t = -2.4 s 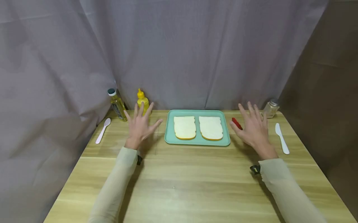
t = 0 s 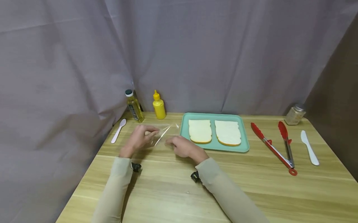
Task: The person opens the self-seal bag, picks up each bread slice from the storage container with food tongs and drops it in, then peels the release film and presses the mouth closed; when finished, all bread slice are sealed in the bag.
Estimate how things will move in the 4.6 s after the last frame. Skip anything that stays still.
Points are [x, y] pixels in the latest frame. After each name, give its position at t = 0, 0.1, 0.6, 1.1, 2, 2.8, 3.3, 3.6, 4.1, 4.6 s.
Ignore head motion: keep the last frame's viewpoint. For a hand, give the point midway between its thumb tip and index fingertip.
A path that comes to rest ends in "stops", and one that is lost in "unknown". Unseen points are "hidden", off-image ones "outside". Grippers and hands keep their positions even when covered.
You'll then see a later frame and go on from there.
right hand: [175, 143] [176, 145] [173, 142] [175, 143] [178, 140] [176, 143] [188, 133] [218, 128] [272, 133] [287, 146]

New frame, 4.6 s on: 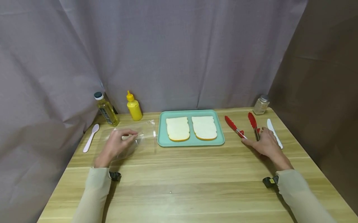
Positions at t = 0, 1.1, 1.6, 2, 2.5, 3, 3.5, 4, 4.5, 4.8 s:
red and steel food tongs: [249, 134] [238, 135] [220, 144] [220, 145] [218, 144] [218, 136] [218, 133] [209, 133] [196, 136] [190, 139]
white bread slice: [204, 128] [204, 128] [204, 128] [204, 128] [205, 127] [204, 122] [201, 120] [187, 119] [173, 128] [167, 133]
right hand: [256, 135] [243, 140] [227, 145] [227, 150] [225, 148] [225, 137] [226, 135] [216, 139] [204, 139] [199, 139]

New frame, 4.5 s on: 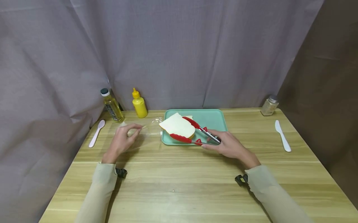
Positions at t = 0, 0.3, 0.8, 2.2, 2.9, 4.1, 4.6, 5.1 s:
red and steel food tongs: [201, 136] [195, 138] [188, 140] [173, 139] [168, 139] [160, 138] [157, 138] [157, 136]
white bread slice: [178, 126] [172, 131] [164, 136] [150, 137] [146, 136] [140, 137] [139, 136] [139, 133]
right hand: [209, 139] [204, 139] [199, 140] [184, 139] [177, 138] [170, 137] [167, 137] [167, 136]

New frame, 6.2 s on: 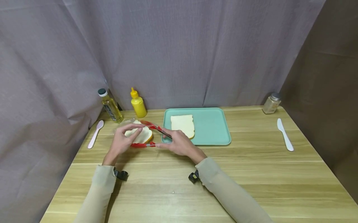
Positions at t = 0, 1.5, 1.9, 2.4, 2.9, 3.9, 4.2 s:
red and steel food tongs: [154, 138] [169, 140] [178, 143] [190, 139] [197, 136] [204, 134] [203, 134]
left hand: [149, 128] [144, 124] [146, 126] [141, 123] [141, 124] [143, 126] [145, 126]
right hand: [164, 136] [178, 140] [188, 143] [201, 141] [206, 137] [213, 134] [212, 136]

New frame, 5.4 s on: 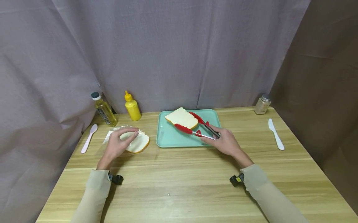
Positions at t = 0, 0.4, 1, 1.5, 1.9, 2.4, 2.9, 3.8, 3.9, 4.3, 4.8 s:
red and steel food tongs: [202, 130] [200, 133] [194, 141] [190, 146] [185, 145] [174, 143] [162, 143] [154, 143] stops
white bread slice: [182, 120] [175, 124] [167, 137] [164, 144] [160, 143] [150, 141] [141, 141] [138, 141] stops
right hand: [210, 132] [209, 134] [204, 141] [200, 146] [195, 145] [185, 144] [173, 143] [165, 144] stops

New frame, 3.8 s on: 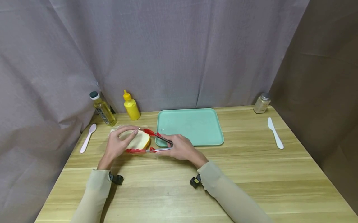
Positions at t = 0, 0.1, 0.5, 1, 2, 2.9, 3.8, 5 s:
red and steel food tongs: [153, 142] [153, 143] [153, 142] [154, 142] [153, 142] [155, 140] [200, 138] [249, 128]
right hand: [164, 143] [164, 143] [164, 143] [164, 142] [164, 143] [166, 141] [210, 140] [255, 134]

